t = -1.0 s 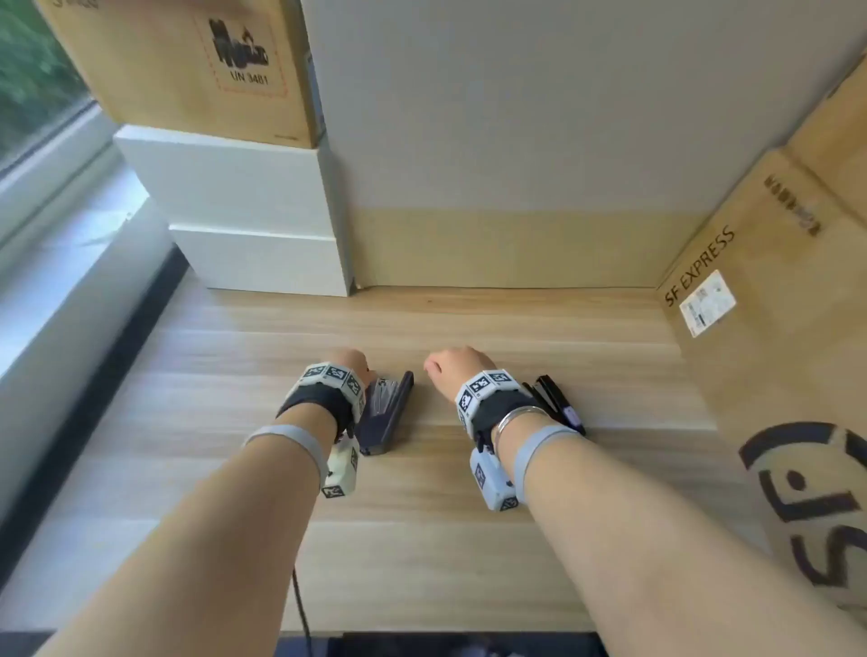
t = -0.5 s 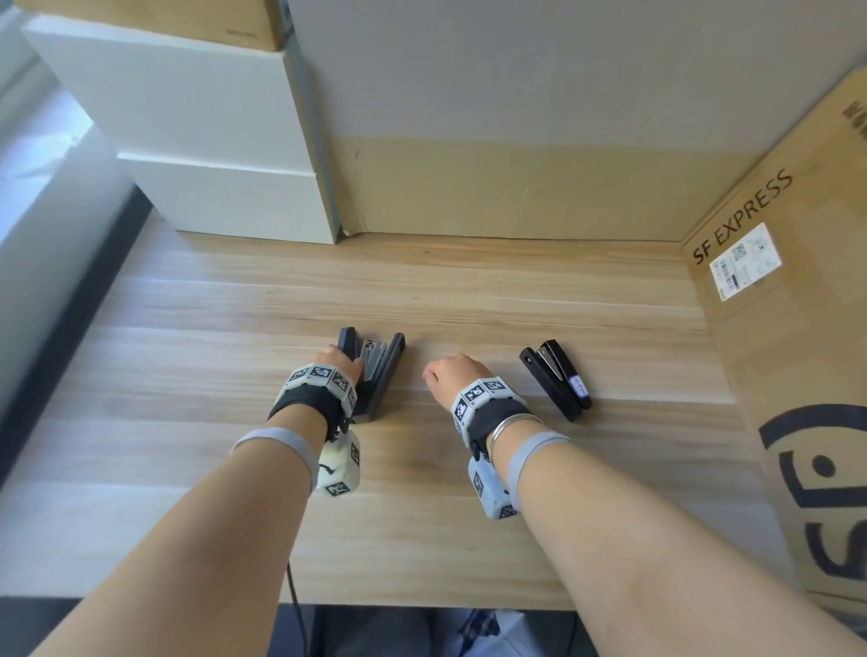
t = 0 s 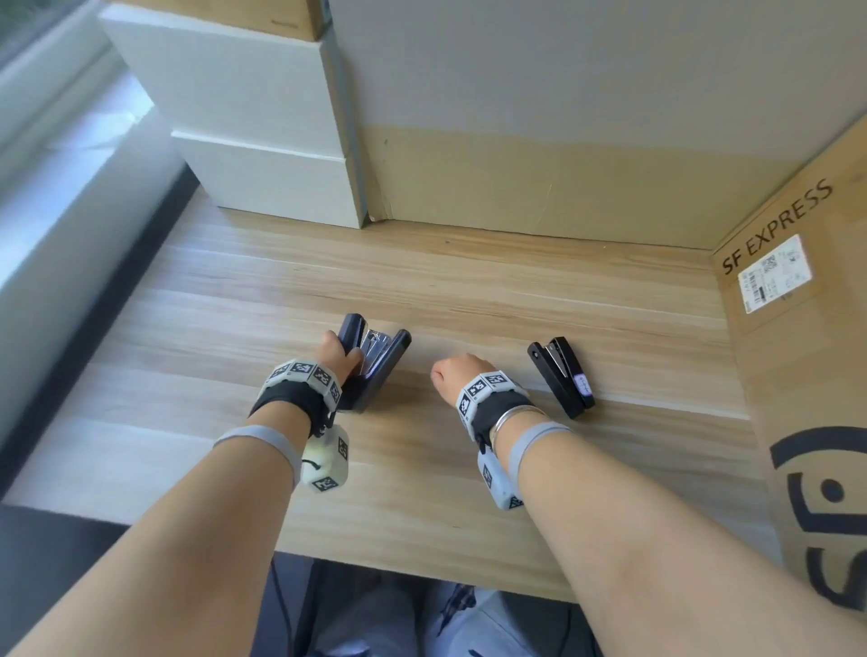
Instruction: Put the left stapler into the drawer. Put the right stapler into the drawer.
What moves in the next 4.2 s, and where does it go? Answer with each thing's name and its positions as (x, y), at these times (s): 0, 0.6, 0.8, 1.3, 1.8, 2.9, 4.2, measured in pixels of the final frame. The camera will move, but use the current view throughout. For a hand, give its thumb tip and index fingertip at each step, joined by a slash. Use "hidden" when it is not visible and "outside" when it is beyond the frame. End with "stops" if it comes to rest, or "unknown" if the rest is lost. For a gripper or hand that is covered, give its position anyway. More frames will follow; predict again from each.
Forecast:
large dark gray stapler: (370, 362) (242, 466) (155, 542) (130, 622) (180, 587) (193, 591) (193, 591)
small black stapler: (562, 377) (562, 377) (562, 377) (562, 377) (562, 377) (562, 377) (542, 365)
left hand: (357, 354)/(340, 353) (230, 461)/(207, 435) (136, 544)/(123, 511) (107, 652)/(83, 641) (167, 612)/(144, 604) (146, 569)/(136, 559) (305, 410)/(312, 408)
right hand: (442, 368)/(441, 383) (339, 417)/(334, 408) (293, 444)/(285, 416) (265, 449)/(261, 408) (269, 452)/(263, 410) (267, 454)/(262, 411) (536, 395)/(567, 371)

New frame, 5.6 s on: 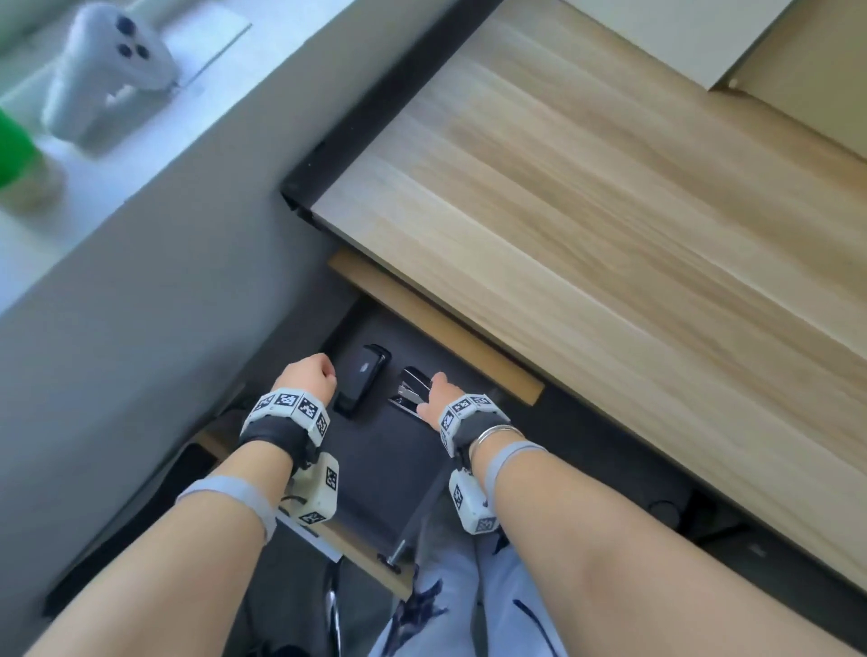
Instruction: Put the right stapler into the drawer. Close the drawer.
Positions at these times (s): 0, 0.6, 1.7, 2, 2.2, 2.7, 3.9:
small black stapler: (413, 393) (425, 398) (438, 401) (438, 401) (438, 401) (438, 401) hidden
gray drawer with wooden front: (368, 440) (368, 440) (368, 440) (368, 440) (357, 430) (366, 413) (392, 355)
left hand: (319, 376)/(332, 378) (333, 387)/(343, 390) (316, 413)/(316, 413) (286, 488)/(279, 483) (296, 542)/(293, 533) (338, 505)/(332, 510) (440, 329)/(413, 332)
right hand: (422, 404)/(437, 386) (414, 419)/(442, 405) (474, 299)/(454, 306) (565, 284)/(557, 248) (562, 284)/(557, 243) (561, 285)/(559, 239) (557, 289)/(554, 244)

